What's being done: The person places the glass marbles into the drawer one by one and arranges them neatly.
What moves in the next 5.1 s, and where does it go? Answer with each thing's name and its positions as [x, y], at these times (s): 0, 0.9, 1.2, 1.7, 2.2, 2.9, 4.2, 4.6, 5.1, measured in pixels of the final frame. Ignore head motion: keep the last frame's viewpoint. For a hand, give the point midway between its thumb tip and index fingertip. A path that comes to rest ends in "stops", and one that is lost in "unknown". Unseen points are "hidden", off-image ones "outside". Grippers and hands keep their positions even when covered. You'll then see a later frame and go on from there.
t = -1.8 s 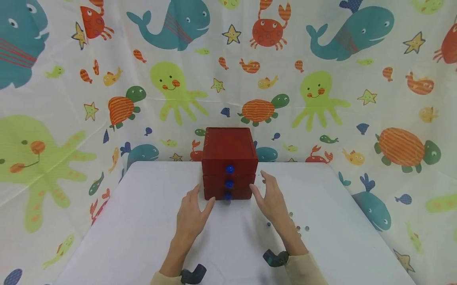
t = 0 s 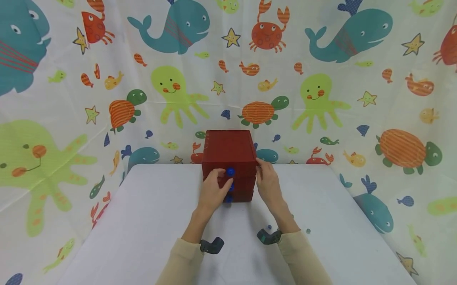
red drawer with blue knob: [230, 169] [230, 169] [230, 169] [228, 169] [228, 172] [228, 177] [228, 183] [229, 185] [234, 179]
left hand: [224, 177] [224, 174] [225, 173] [225, 174] [225, 178] [225, 185] [226, 195] stops

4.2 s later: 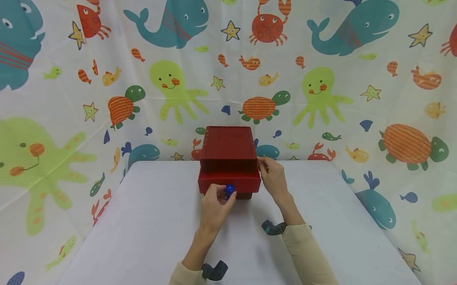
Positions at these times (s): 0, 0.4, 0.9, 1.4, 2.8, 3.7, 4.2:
left hand: [227, 193] [227, 194] [225, 194] [207, 167] [208, 154] stops
right hand: [253, 160] [254, 161] [255, 161] [259, 154] [264, 160] [271, 181] [269, 192]

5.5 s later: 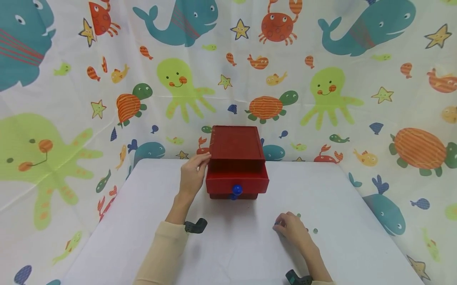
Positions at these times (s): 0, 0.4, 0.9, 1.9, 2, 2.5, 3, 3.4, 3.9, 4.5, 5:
blue glass marble: [275, 226] [277, 223] [281, 214] [278, 189] [277, 186] [275, 175] [267, 168] [260, 165] hidden hidden hidden
right hand: [272, 228] [273, 225] [276, 216] [273, 190] [273, 187] [271, 176] [263, 169] [257, 167] [253, 166] [257, 165] [264, 166]

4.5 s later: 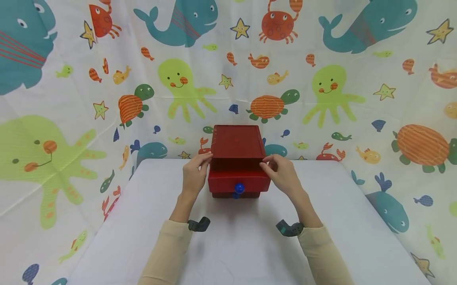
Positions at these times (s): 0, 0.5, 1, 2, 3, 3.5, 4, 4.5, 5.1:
right hand: [259, 164] [266, 165] [273, 170] [282, 183] [295, 197] [298, 204] [300, 209] [300, 213] [299, 215]

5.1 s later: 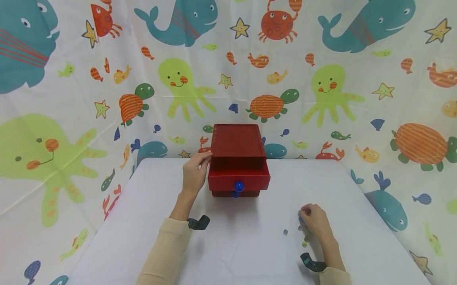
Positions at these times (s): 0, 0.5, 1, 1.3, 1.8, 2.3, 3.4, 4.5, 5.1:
green glass marble: [301, 212] [301, 211] [301, 211] [301, 208] [302, 205] [300, 199] [289, 185] [271, 168] [262, 165]
right hand: [299, 213] [299, 214] [299, 212] [300, 211] [300, 206] [299, 199] [285, 186] [267, 171] [257, 166]

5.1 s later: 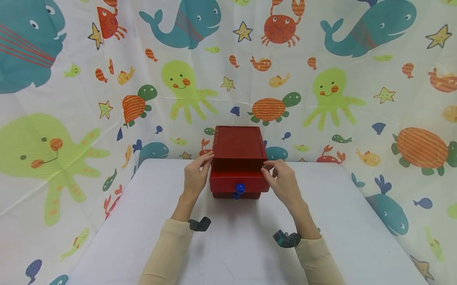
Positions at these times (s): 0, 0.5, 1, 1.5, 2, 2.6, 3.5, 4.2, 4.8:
right hand: [259, 168] [258, 169] [258, 169] [259, 169] [264, 169] [270, 173] [281, 182] [286, 190] [289, 195]

